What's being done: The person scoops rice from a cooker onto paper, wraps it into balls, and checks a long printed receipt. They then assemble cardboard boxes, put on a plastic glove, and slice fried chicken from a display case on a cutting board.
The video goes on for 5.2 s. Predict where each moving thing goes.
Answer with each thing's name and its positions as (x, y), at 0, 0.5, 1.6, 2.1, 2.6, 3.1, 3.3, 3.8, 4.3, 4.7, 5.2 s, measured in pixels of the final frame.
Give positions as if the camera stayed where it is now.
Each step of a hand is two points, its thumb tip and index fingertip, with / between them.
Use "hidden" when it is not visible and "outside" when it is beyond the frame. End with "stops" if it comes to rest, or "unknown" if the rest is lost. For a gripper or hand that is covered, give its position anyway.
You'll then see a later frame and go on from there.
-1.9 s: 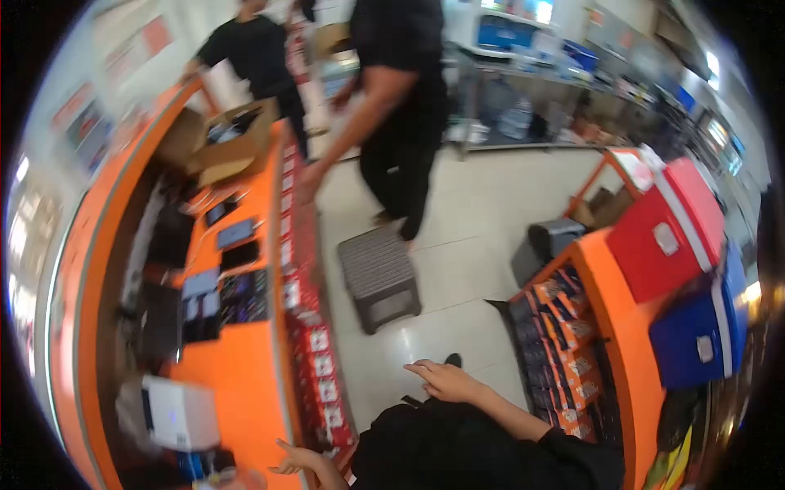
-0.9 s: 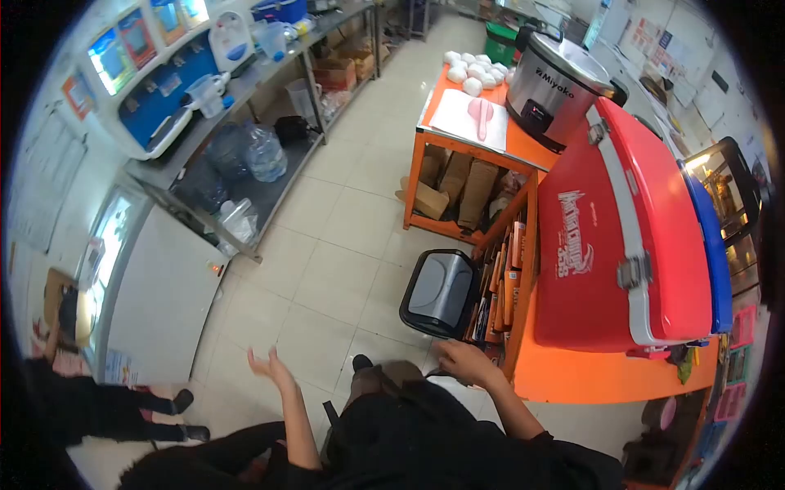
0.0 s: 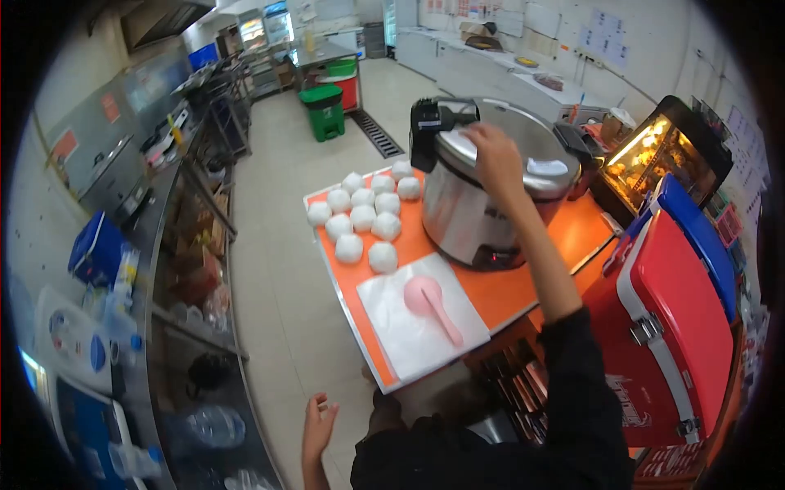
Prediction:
pink rice scoop: (428, 303) (428, 303) (428, 303) (411, 249) (510, 140) (505, 191) (507, 184) (524, 150) (530, 138) (533, 147) (536, 155)
rice cooker lid: (509, 141) (507, 159) (632, 122) stops
white wrapping paper sheet: (421, 316) (421, 316) (421, 316) (421, 316) (421, 316) (421, 316) (421, 316) (429, 302) stops
left hand: (340, 409)/(334, 397) (378, 325)/(367, 321) (411, 348)/(393, 302) (413, 350)/(398, 311) (399, 310)/(387, 296) (415, 323)/(383, 292) (422, 320)/(389, 294) (408, 304)/(373, 295) (462, 328)/(464, 305) (471, 336)/(477, 318) (436, 302)/(412, 299)
right hand: (479, 149)/(464, 132) (454, 96)/(425, 87) (548, 206)/(540, 191) (427, 235)/(435, 232) (519, 133)/(510, 131) (502, 173)/(514, 184) (504, 169)/(520, 183) (528, 137)/(527, 142) (531, 129)/(536, 133) (530, 133)/(545, 140) (533, 141)/(547, 148)

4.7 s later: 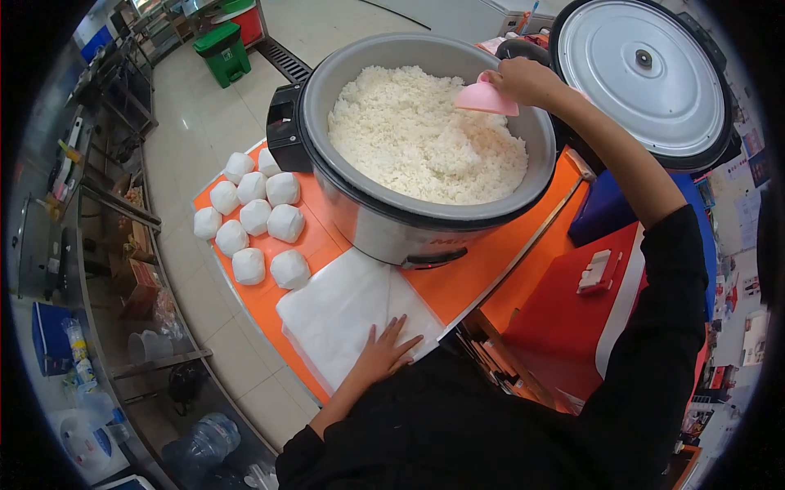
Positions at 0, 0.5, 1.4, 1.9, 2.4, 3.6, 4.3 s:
pink rice scoop: (487, 97) (494, 116) (482, 114) (480, 116) (530, 158) (496, 109) (468, 150)
left hand: (412, 361)/(417, 336) (364, 323)/(336, 316) (378, 342)/(353, 321) (379, 341)/(352, 303) (407, 320)/(388, 306) (389, 308)/(375, 283) (271, 98)/(280, 90)
right hand: (484, 76)/(508, 84) (491, 95)/(512, 101) (477, 92)/(499, 92) (476, 97)/(491, 97) (536, 140)/(547, 127) (507, 97)/(505, 94) (460, 128)/(470, 134)

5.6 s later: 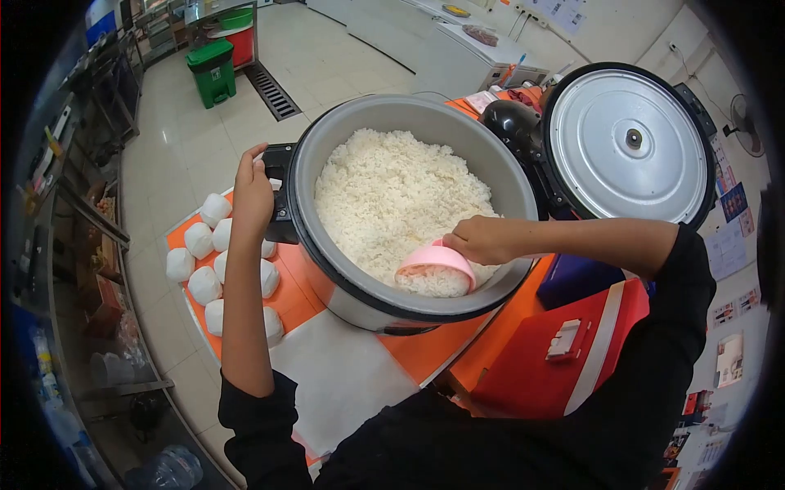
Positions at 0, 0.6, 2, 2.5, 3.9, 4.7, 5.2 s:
pink rice scoop: (437, 265) (400, 236) (330, 354) (335, 372) (424, 233) stops
round portion of rice: (434, 282) (404, 254) (321, 371) hidden (327, 382) stops
left hand: (256, 160)/(268, 146) (257, 158)/(269, 147) (338, 434)/(301, 414) (341, 437)/(296, 404) (321, 445)/(319, 449) (324, 437)/(318, 440) (321, 428)/(318, 423)
right hand: (443, 241)/(456, 252) (419, 228)/(439, 240) (336, 366)/(344, 369) (341, 394)/(348, 385) (345, 428)/(345, 423) (350, 439)/(343, 426) (358, 421)/(346, 415)

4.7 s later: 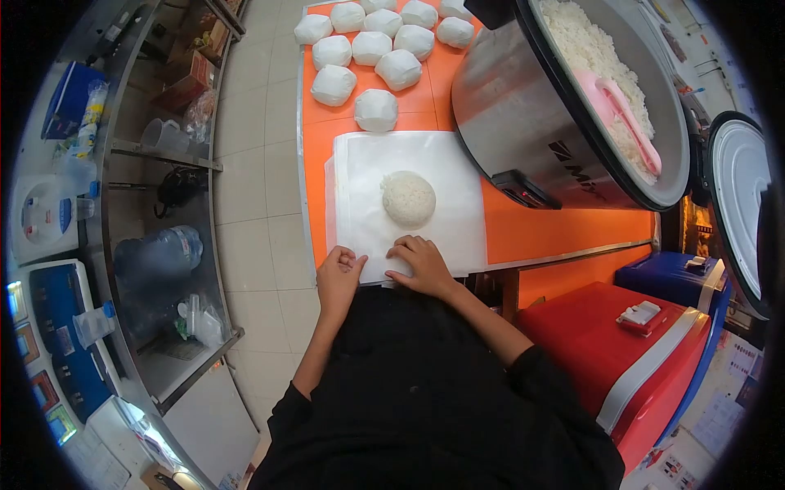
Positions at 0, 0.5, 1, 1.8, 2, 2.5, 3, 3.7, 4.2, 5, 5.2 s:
white wrapping paper sheet: (408, 206) (409, 205) (406, 214) (410, 204) (409, 197) (417, 215) (419, 214) (413, 208) (416, 218) (395, 211) (372, 203)
round portion of rice: (408, 198) (408, 198) (406, 214) (405, 204) hidden hidden hidden hidden hidden hidden hidden
left hand: (363, 257)/(354, 258) (370, 244)/(369, 237) (350, 239)/(340, 216) (382, 227)/(372, 208) (426, 263)/(421, 222) (441, 254)/(419, 210) (434, 256)/(441, 217) (391, 199)/(398, 189) (388, 220)/(403, 194) (386, 208)/(389, 195) (371, 189)/(373, 181)
right hand: (389, 276)/(393, 256) (413, 259)/(408, 243) (421, 285)/(408, 270) (436, 184)/(443, 172) (413, 164)/(419, 141) (416, 187)/(408, 179) (407, 253)/(413, 223) (440, 208)/(453, 188) (440, 234)/(443, 216) (398, 219)/(410, 182) (382, 222)/(392, 180)

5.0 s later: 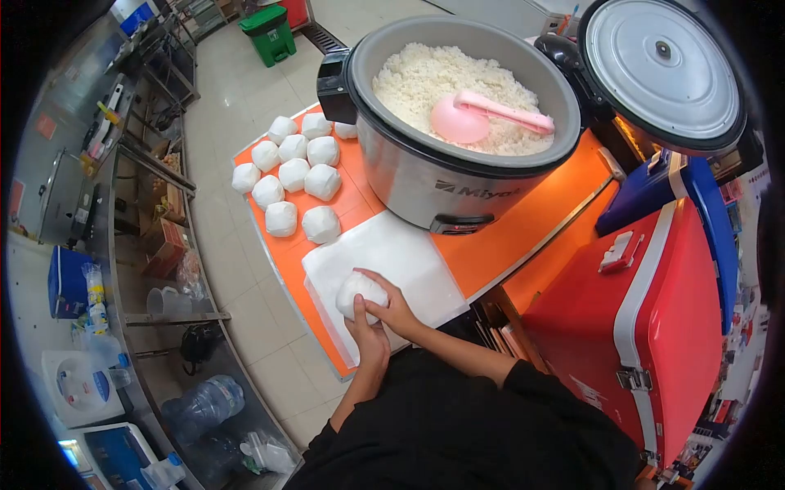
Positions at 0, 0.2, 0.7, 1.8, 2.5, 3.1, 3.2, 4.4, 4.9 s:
pink rice scoop: (471, 116) (471, 116) (471, 116) (371, 273) (380, 272) (380, 272) (380, 272) hidden hidden
rice cooker lid: (660, 67) (660, 67) (660, 67) (660, 67) (658, 58) (492, 40) (485, 58) hidden hidden
white wrapping paper sheet: (361, 296) (343, 298) (337, 267) (292, 247) (292, 249) (292, 249) (292, 249) hidden hidden
left hand: (351, 298)/(353, 287) (336, 289)/(338, 281) (347, 267)/(334, 264) (289, 255)/(275, 252) (323, 314)/(311, 303) (320, 319)/(318, 312) (322, 319)/(320, 310) outside outside
right hand: (363, 302)/(359, 270) (356, 309)/(348, 275) (513, 111)/(511, 75) (394, 288)/(387, 271) unknown

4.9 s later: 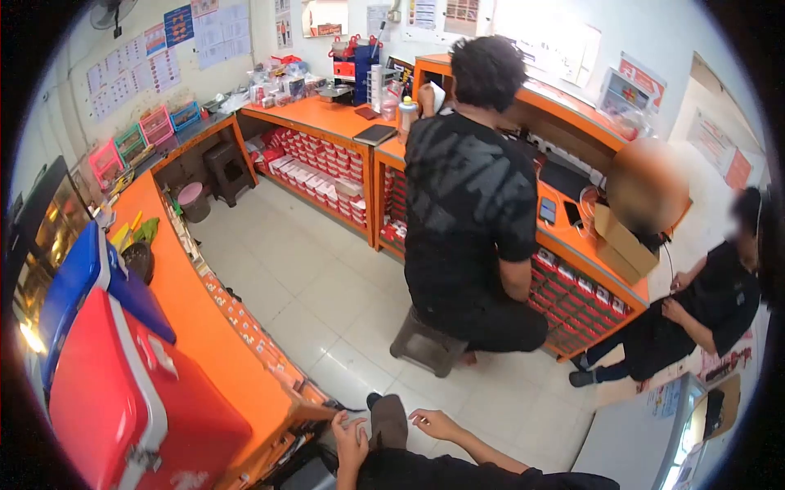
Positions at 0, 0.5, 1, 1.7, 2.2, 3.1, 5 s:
long printed receipt strip: hidden (425, 180) (425, 180) (425, 180) (436, 167) (407, 135) hidden
left hand: (361, 430)/(363, 420) (300, 294)/(303, 286) (291, 237)/(290, 238) (340, 169)/(344, 171) (414, 182)/(419, 189) (375, 141)/(385, 147) unknown
right hand: (416, 419)/(410, 416) (341, 229)/(337, 229) (422, 90)/(423, 80) (435, 101)/(432, 91) (452, 104)/(450, 96) (463, 104)/(463, 98) unknown

